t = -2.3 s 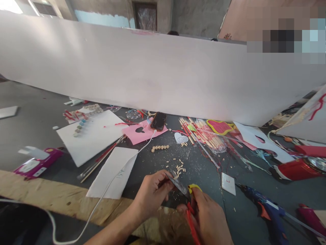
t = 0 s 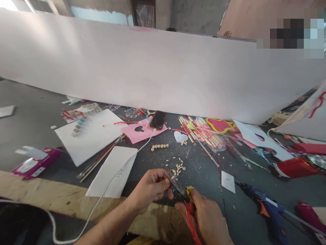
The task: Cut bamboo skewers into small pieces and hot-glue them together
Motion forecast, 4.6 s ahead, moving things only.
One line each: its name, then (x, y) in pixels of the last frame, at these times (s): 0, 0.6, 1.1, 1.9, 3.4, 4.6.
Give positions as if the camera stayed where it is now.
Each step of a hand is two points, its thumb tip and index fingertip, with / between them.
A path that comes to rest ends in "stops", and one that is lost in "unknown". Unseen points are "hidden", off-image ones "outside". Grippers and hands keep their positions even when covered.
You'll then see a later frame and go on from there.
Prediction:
left hand: (173, 178)/(171, 185) (173, 182)/(172, 190) (173, 178)/(173, 183) (175, 180)/(171, 186) (167, 182)/(172, 190) (174, 181)/(171, 187)
right hand: (182, 201)/(185, 198) (187, 203)/(184, 197) (184, 199)/(186, 192) (186, 203)/(184, 194) (176, 205)/(181, 206) (182, 199)/(186, 196)

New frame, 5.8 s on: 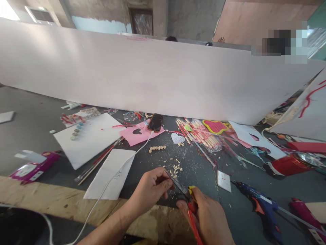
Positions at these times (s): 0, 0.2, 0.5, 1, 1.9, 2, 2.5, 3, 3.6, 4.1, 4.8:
red and yellow handled scissors: (188, 199) (188, 202) (188, 201) (186, 201) (184, 201) (183, 201) (184, 201) (184, 197) (185, 199) (184, 217) outside
bamboo skewer: (152, 191) (152, 194) (152, 195) (150, 194) (151, 196) (151, 195) (151, 195) (152, 194) (152, 193) (147, 209) outside
left hand: (173, 181)/(172, 185) (172, 182)/(170, 190) (173, 182)/(169, 189) (170, 179)/(170, 189) (174, 185)/(169, 193) (171, 184)/(168, 192) (172, 185)/(170, 193) (167, 180)/(171, 186) (174, 181)/(172, 185) (170, 196)/(166, 198) (170, 227)/(166, 230)
right hand: (183, 199)/(188, 197) (184, 202)/(187, 199) (187, 210)/(186, 201) (179, 213)/(184, 193) (182, 202)/(183, 201) (182, 201)/(182, 201) (181, 199)/(184, 199) (182, 198)/(184, 197) (183, 200)/(186, 198) (184, 212)/(185, 210) (182, 237)/(189, 234)

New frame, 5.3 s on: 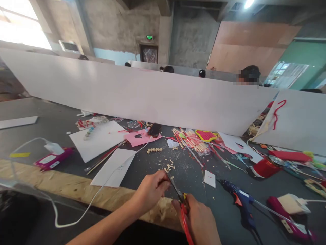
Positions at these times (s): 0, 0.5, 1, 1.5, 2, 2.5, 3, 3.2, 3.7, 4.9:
red and yellow handled scissors: (181, 201) (175, 181) (175, 172) (176, 164) (190, 152) (182, 140) (182, 140) (182, 140) (182, 140) (193, 155)
bamboo skewer: (153, 192) (148, 182) (154, 168) (150, 157) (146, 164) (143, 165) (144, 165) (145, 165) (145, 166) (138, 163)
left hand: (169, 182)/(169, 185) (166, 169)/(164, 174) (170, 158)/(168, 166) (159, 145)/(156, 151) (162, 155)/(159, 163) (160, 161)/(160, 167) (161, 165)/(163, 171) (161, 167)/(162, 172) (158, 168)/(161, 172) (155, 160)/(157, 165)
right hand: (178, 199)/(183, 205) (173, 190)/(177, 190) (174, 183)/(175, 188) (177, 180)/(180, 179) (193, 159)/(197, 158) (183, 150)/(182, 155) (166, 161)/(167, 174) (167, 163)/(168, 176) (167, 163)/(167, 175) (195, 157)/(197, 152)

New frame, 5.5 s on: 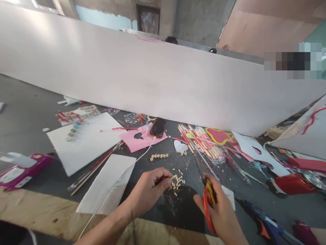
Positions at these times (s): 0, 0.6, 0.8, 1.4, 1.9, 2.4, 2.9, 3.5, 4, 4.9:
red and yellow handled scissors: (206, 185) (187, 200) (186, 201) (185, 206) (187, 209) (184, 207) stops
bamboo skewer: (151, 186) (151, 187) (151, 187) (150, 191) (153, 192) (150, 194) (150, 195) (151, 197) (150, 197) (148, 198)
left hand: (171, 178)/(173, 183) (172, 177)/(175, 182) (172, 178)/(174, 184) (172, 181)/(172, 189) (175, 184)/(172, 194) (172, 185)/(172, 193) (172, 183)/(172, 194) (173, 185)/(173, 199) (173, 183)/(174, 196) (172, 185)/(173, 192)
right hand: (198, 193)/(203, 174) (183, 213)/(186, 188) (182, 212)/(185, 188) (181, 212)/(180, 189) (183, 223)/(184, 191) (182, 214)/(180, 189) (182, 212)/(181, 190) (180, 214)/(180, 191) (178, 213)/(174, 201) (179, 211)/(179, 194)

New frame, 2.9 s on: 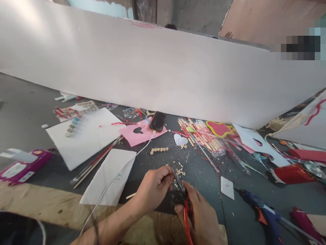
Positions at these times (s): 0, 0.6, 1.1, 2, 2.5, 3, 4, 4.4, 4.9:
bamboo skewer: (150, 186) (151, 188) (151, 189) (148, 189) (151, 189) (151, 190) (155, 191) (152, 192) (151, 193)
left hand: (172, 175)/(172, 186) (173, 177)/(173, 190) (173, 176)/(174, 187) (172, 177)/(173, 184) (173, 177)/(175, 182) (174, 179)/(175, 185) (176, 183)/(178, 189) (173, 185)/(177, 191) (172, 180)/(177, 185)
right hand: (182, 202)/(181, 182) (181, 204)/(181, 183) (179, 203)/(175, 192) (179, 201)/(179, 185) (181, 201)/(177, 188) (182, 208)/(180, 184) (189, 209)/(189, 190) (184, 205)/(185, 193) (182, 198)/(184, 200)

